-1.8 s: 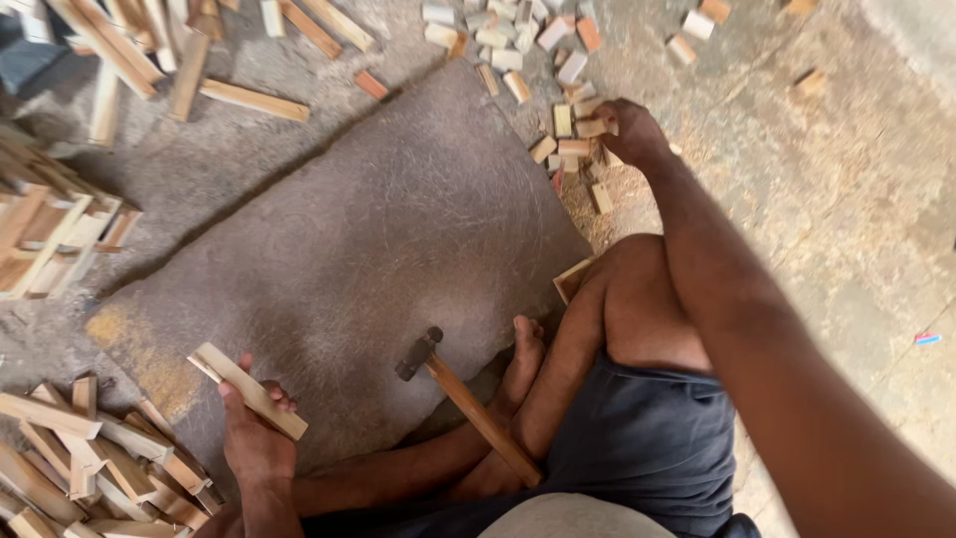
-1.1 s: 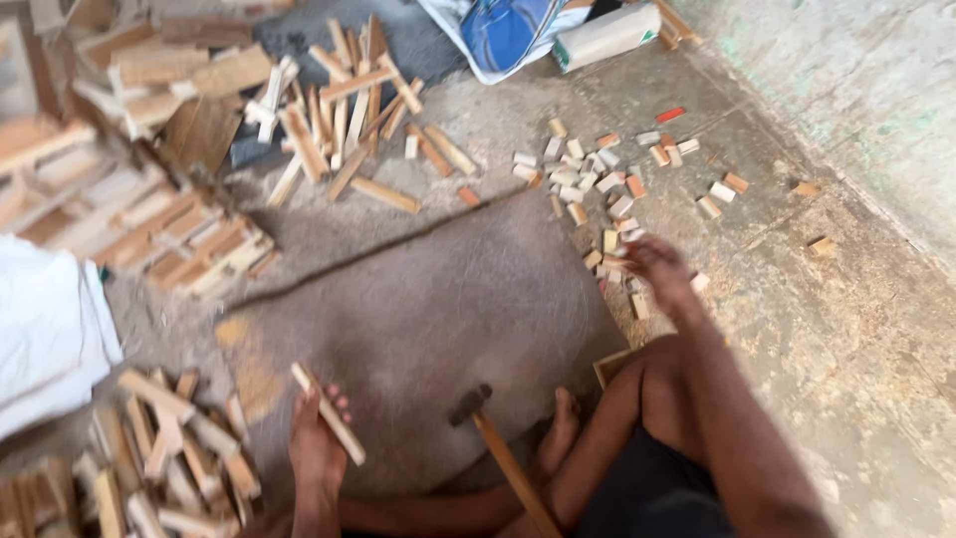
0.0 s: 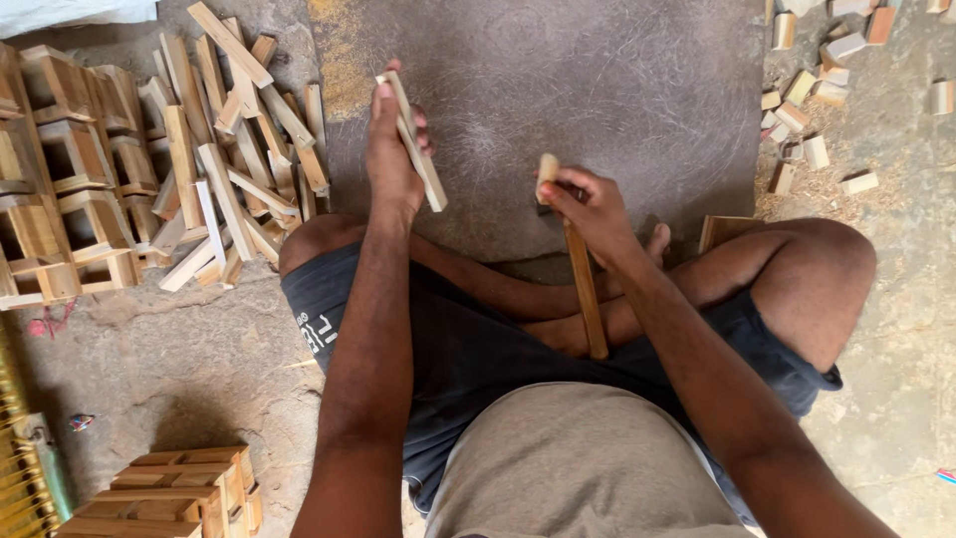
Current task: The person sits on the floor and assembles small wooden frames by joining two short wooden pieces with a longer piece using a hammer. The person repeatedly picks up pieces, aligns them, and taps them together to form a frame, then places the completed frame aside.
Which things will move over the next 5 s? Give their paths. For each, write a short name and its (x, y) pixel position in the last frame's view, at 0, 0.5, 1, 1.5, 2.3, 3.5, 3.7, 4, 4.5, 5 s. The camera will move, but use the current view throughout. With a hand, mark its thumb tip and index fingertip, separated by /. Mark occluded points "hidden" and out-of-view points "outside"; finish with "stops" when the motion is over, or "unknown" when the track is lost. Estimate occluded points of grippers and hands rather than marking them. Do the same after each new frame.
hammer with wooden handle: (583, 278) (583, 278) (583, 278) (582, 225) (609, 265) (592, 270) stops
long pale wooden strip: (414, 142) (442, 166) (437, 172) (437, 178) (466, 158) (455, 111) (409, 127) (411, 142) (420, 148) (473, 163)
short wooden block: (547, 178) (502, 165) (498, 170) (497, 179) (457, 95) (479, 95) (460, 168) (456, 193) (447, 204) (473, 195)
short split wooden block: hidden hidden hidden hidden hidden (752, 92) (695, 126) (608, 151) (516, 170) (532, 171)
left hand: (387, 93)/(400, 69) (508, 170)/(503, 139) (503, 174)/(503, 146) (501, 180)/(495, 159) (464, 122)/(448, 123) (476, 117)/(475, 110) (395, 90)/(401, 69) (397, 104)/(394, 75) (438, 103)/(431, 75) (502, 145)/(489, 119)
right hand: (545, 190)/(540, 186) (506, 178)/(504, 155) (501, 176)/(500, 152) (588, 272)/(601, 276) (602, 288)/(614, 260) (789, 84)/(819, 44) (696, 141)/(701, 150) (615, 177)/(625, 145) (522, 182)/(515, 150) (546, 175)/(535, 163)

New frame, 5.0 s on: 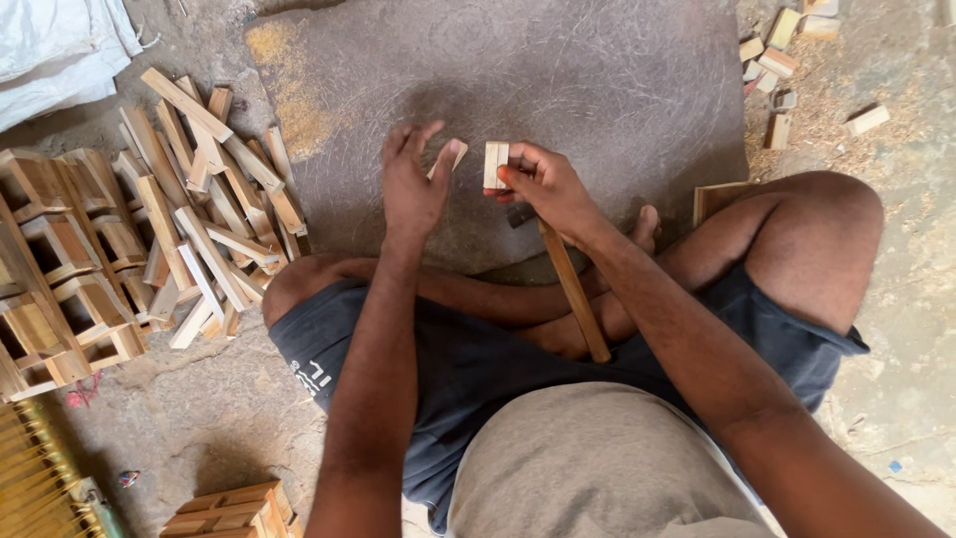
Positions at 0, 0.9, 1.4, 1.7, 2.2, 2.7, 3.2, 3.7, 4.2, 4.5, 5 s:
long pale wooden strip: (439, 167) (451, 187) (415, 170) (415, 170) (409, 165) (310, 187) (325, 166) (355, 178) (344, 173) (344, 187) (378, 191)
short wooden block: (440, 202) (484, 176) (402, 223) (395, 226) (382, 232) (368, 239) (384, 218) (417, 217) (402, 221) (401, 246) hidden
short split wooden block: (496, 166) (546, 147) (774, 119) outside outside outside hidden hidden hidden hidden hidden
short pale wooden block: (868, 120) (868, 120) (868, 120) (868, 120) (868, 120) (868, 120) (947, 28) (622, 143) (477, 208) (450, 183) (446, 180)
left hand: (457, 147)/(438, 124) (476, 171)/(481, 154) (423, 156)/(410, 140) (424, 147)/(396, 128) (434, 156)/(413, 136) (278, 152)/(310, 144) (289, 130)/(331, 127) (329, 158)/(324, 134) (308, 150)/(307, 109) (284, 157)/(312, 122) (435, 176)/(421, 144)
right hand: (505, 170)/(493, 158) (552, 161)/(547, 157) (799, 182)/(798, 168) outside (827, 195)/(847, 190) (878, 101)/(870, 79) (951, 38)/(931, 22) (645, 151)/(646, 139) (477, 224)/(477, 194) (446, 195)/(439, 167) (449, 195)/(444, 169)

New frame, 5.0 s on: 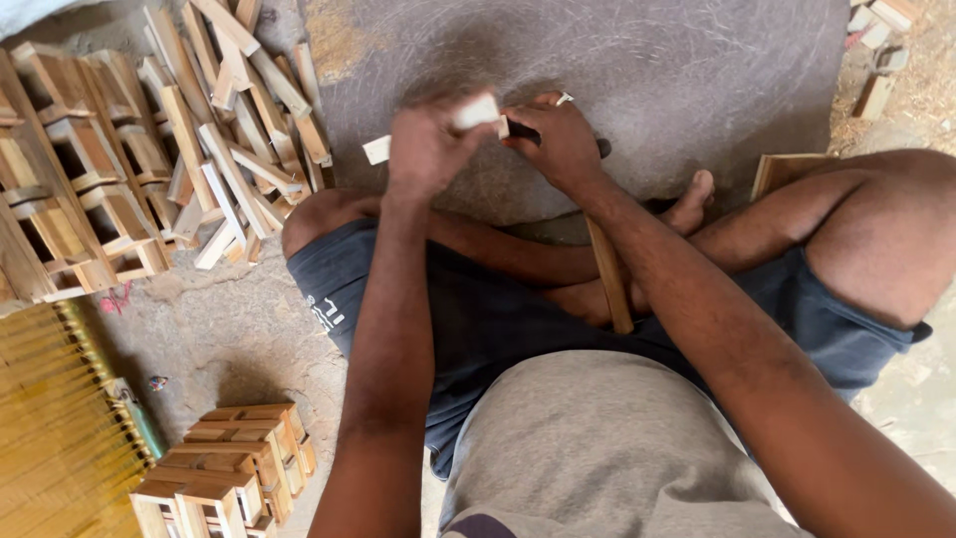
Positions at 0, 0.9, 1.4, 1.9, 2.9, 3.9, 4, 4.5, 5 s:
hammer with wooden handle: (605, 257) (605, 257) (699, 229) (616, 212) (621, 225) (621, 225) (621, 225) (602, 213) (635, 151)
long pale wooden strip: (432, 131) (437, 141) (437, 143) (483, 134) (500, 132) hidden hidden hidden hidden
short wooden block: hidden hidden hidden (454, 128) (446, 147) hidden hidden hidden hidden
short pale wooden block: (503, 127) (497, 138) (501, 143) (517, 132) (552, 109) hidden hidden hidden hidden
long pale wooden strip: (235, 179) (235, 179) (235, 179) (235, 179) (197, 163) (504, 108) (507, 108) (510, 110) (518, 111)
left hand: (495, 121)/(484, 84) (501, 141)/(495, 113) (501, 141)/(492, 116) (465, 145)/(448, 115) (218, 180)/(223, 161) (558, 114)/(558, 74) (565, 114)/(561, 75) stops
right hand: (504, 144)/(502, 114) (554, 179)/(578, 141) (606, 219)/(618, 193) (620, 255)/(625, 254) (608, 217)/(617, 177) (652, 180)/(651, 163) (638, 181)/(639, 160) (588, 232)/(609, 210) (621, 175)/(632, 152)

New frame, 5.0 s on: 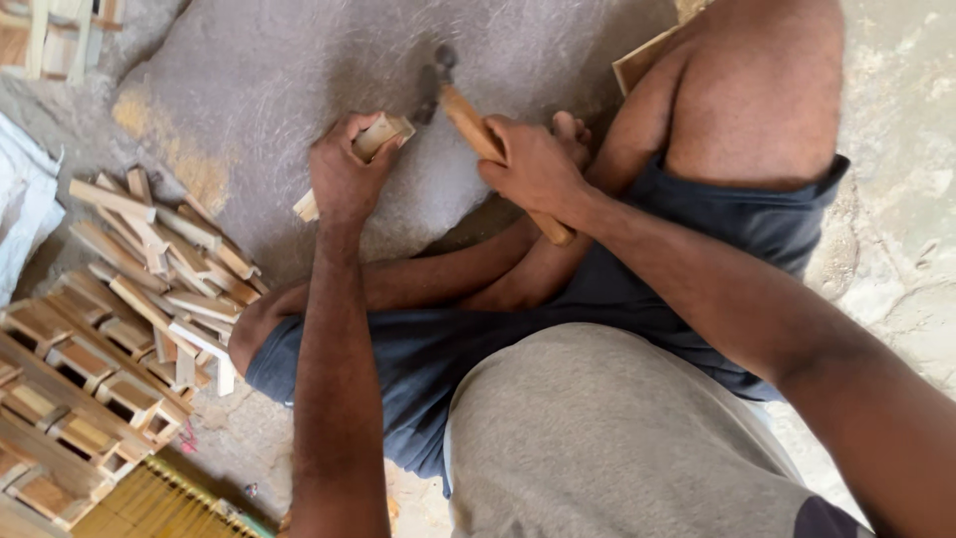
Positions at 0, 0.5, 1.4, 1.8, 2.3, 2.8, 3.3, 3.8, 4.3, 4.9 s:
hammer with wooden handle: (484, 142) (475, 146) (424, 127) (474, 88) (509, 143) (526, 87) (498, 116) (468, 152) (460, 144) (425, 121)
long pale wooden strip: (351, 169) (347, 168) (347, 161) (358, 157) (353, 160) (348, 148) (346, 152) (340, 153) (335, 155) (332, 144)
left hand: (400, 140)/(378, 117) (396, 140)/(377, 119) (395, 139)/(372, 110) (412, 131)/(374, 73) (329, 178)/(294, 163) (392, 124)/(375, 97) (397, 130)/(378, 104) (394, 133)/(375, 106) (392, 134)/(374, 110) (392, 129)/(360, 118)
right hand: (485, 169)/(487, 140) (469, 166)/(468, 139) (465, 181)/(461, 120) (493, 141)/(507, 126) (501, 165)/(522, 168) (502, 129)/(520, 141) (480, 148)/(490, 159) (465, 174)/(474, 178) (459, 173)/(473, 175) (473, 175)/(470, 136)

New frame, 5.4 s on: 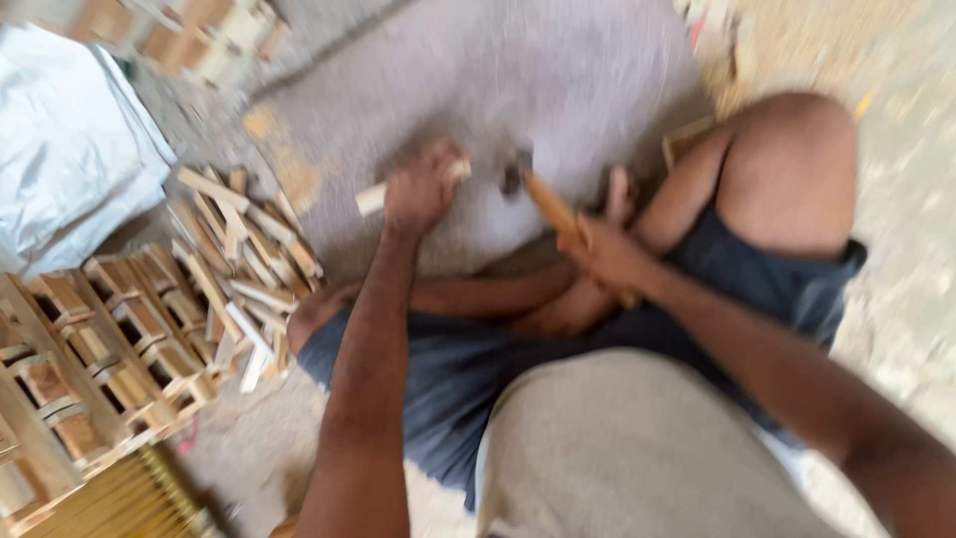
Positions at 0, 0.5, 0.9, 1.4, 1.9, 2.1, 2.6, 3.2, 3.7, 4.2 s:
hammer with wooden handle: (556, 215) (531, 246) stops
long pale wooden strip: hidden (485, 254) (363, 507) outside outside outside outside hidden hidden hidden
long pale wooden strip: (414, 184) (460, 222) (129, 485) outside outside outside outside hidden hidden hidden
long whitish wooden strip: (248, 329) (248, 329) (248, 329) (248, 329) (248, 329) (248, 329) (198, 314) (333, 201) (343, 209) (353, 206)
short wooden block: hidden hidden hidden hidden hidden hidden hidden hidden outside (507, 81)
left hand: (462, 176)/(459, 148) (446, 255)/(439, 203) (122, 518)/(101, 499) outside outside (225, 372)/(211, 375) (181, 339)/(177, 323) (309, 176)/(320, 164) (327, 179)/(336, 171) (308, 182)/(319, 164)
right hand: (558, 239)/(570, 231) (472, 292)/(464, 243) (482, 385)/(468, 357) (478, 395)/(464, 369) (491, 373)/(474, 344) (506, 359)/(495, 328) (533, 320)/(524, 304) (638, 83)/(614, 85) outside (521, 93)/(519, 57)

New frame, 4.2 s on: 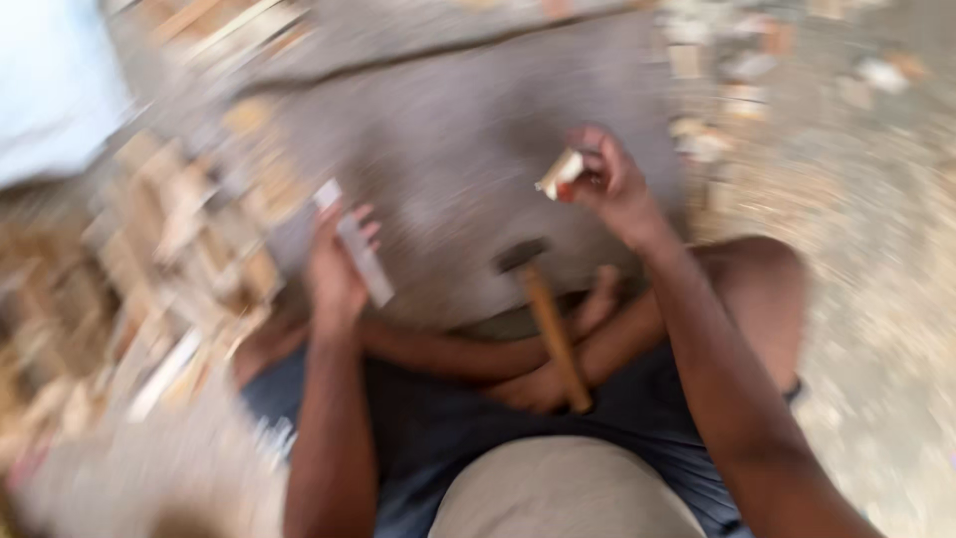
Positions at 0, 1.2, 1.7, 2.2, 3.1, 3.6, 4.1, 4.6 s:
hammer with wooden handle: (550, 329) (550, 329) (550, 329) (527, 285) (538, 327) stops
long whitish wooden strip: (354, 244) (376, 251) (374, 258) (386, 258) (403, 239) (414, 242) (421, 246) (322, 230)
short wooden block: (560, 173) (438, 235) (435, 243) (437, 251) (354, 222) (365, 223) (363, 250) (362, 278)
short tan wooden block: (712, 191) (712, 191) (712, 191) (712, 191) (712, 191) (712, 191) (673, 151) (454, 251)
left hand: (327, 214)/(336, 196) (433, 250)/(422, 220) (432, 254)/(425, 226) (439, 254)/(430, 236) (362, 237)/(342, 238) (374, 217)/(355, 203) (416, 241)/(404, 216) (328, 206)/(315, 177)
right hand: (572, 188)/(574, 157) (441, 250)/(432, 225) (436, 256)/(433, 228) (531, 325)/(536, 311) (702, 179)/(711, 178) (700, 170)/(720, 188) (687, 171)/(697, 144) (462, 260)/(455, 238)

